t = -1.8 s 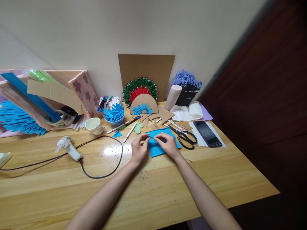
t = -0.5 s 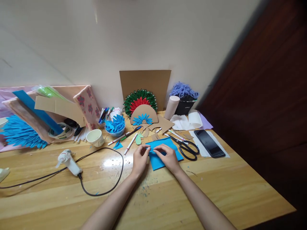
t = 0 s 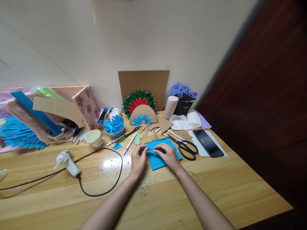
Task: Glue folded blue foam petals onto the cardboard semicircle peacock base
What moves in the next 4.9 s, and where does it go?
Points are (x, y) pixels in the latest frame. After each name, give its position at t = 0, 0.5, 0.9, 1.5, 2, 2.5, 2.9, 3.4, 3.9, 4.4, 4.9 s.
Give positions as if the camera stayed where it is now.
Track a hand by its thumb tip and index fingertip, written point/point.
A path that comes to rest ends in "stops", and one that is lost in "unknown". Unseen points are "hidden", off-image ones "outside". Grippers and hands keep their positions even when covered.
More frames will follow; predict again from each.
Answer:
folded blue foam petal: (150, 151) (115, 144) (117, 141) (116, 143) stops
small blue foam triangle: (117, 146) (117, 146) (116, 149) (115, 153) (149, 157) (149, 150) (148, 151) (149, 166) (149, 167) (150, 163) (152, 165)
left hand: (147, 147)/(147, 147) (122, 142)/(123, 141) (118, 142)/(120, 141) (120, 149)/(120, 150) (149, 151)/(149, 154) (152, 152)/(152, 152) (150, 151)/(151, 152) (149, 153)/(149, 155) (149, 152)/(148, 155) (148, 150)/(152, 157) (150, 151)/(150, 155)
right hand: (155, 149)/(154, 149) (158, 148)/(154, 148) (155, 151)/(152, 152) (153, 154)/(151, 154) (153, 151)/(151, 148) (154, 149)/(152, 150) (153, 152)/(151, 152) (152, 155)/(149, 156) (152, 155)/(149, 154) (155, 151)/(154, 151) (154, 154)/(151, 154)

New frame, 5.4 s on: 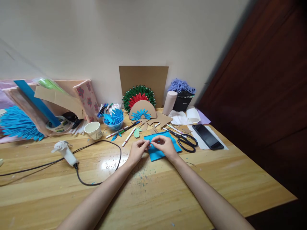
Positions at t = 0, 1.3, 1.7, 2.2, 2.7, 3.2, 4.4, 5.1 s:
left hand: (151, 141)/(151, 146) (151, 145)/(151, 149) (152, 145)/(153, 139) (149, 143)/(151, 143) (151, 143)/(151, 142) (151, 143)/(152, 144) (148, 142)/(149, 147) (150, 142)/(149, 147)

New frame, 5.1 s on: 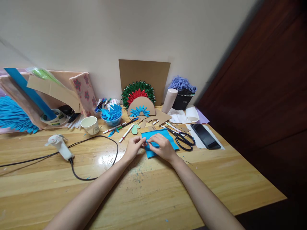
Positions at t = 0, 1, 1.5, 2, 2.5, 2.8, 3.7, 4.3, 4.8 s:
right hand: (150, 144)/(148, 144) (151, 139)/(151, 141) (152, 141)/(149, 141) (150, 137)/(151, 139) (151, 141)/(149, 141) (151, 142)/(148, 142) (149, 140)/(151, 140) (149, 141)/(154, 140) (152, 140)/(149, 140)

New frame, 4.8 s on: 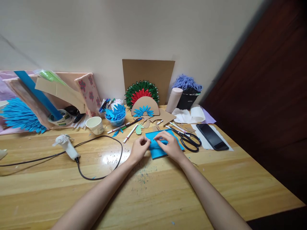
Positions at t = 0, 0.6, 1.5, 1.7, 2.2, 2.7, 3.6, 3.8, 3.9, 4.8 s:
right hand: (157, 140)/(154, 140) (156, 141)/(155, 141) (155, 142)/(153, 143) (155, 143)/(152, 144) (154, 144)/(151, 146) (155, 139)/(154, 140) (155, 140)/(153, 139) (155, 140)/(154, 139) (155, 140)/(154, 140) (155, 142)/(154, 144)

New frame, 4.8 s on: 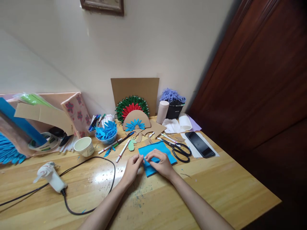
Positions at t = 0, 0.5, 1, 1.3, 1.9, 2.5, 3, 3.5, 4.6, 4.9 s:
right hand: (148, 160)/(147, 162) (147, 153)/(145, 155) (146, 158)/(145, 158) (146, 158)/(145, 157) (146, 158)/(147, 155) (147, 158)/(147, 157) (148, 158)/(147, 157) (147, 159)/(146, 158) (147, 156)/(148, 159) (147, 156)/(148, 159)

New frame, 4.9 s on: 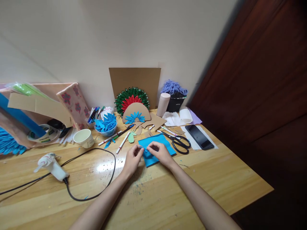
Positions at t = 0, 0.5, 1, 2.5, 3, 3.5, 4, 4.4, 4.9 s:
small blue foam triangle: (145, 149) (145, 149) (145, 150) (144, 148) (146, 148) (144, 148) (143, 150) (145, 147) (80, 192)
left hand: (144, 148)/(143, 151) (144, 148)/(143, 152) (144, 148)/(142, 152) (142, 146)/(141, 155) (144, 148)/(144, 154) (140, 145)/(146, 155) (142, 145)/(141, 155) (141, 146)/(141, 153) (77, 192)/(82, 190)
right hand: (147, 147)/(147, 150) (147, 148)/(147, 151) (147, 148)/(147, 151) (148, 149)/(146, 146) (147, 147)/(148, 147) (151, 145)/(149, 145) (146, 153)/(144, 152) (151, 143)/(148, 144) (142, 155)/(140, 154)

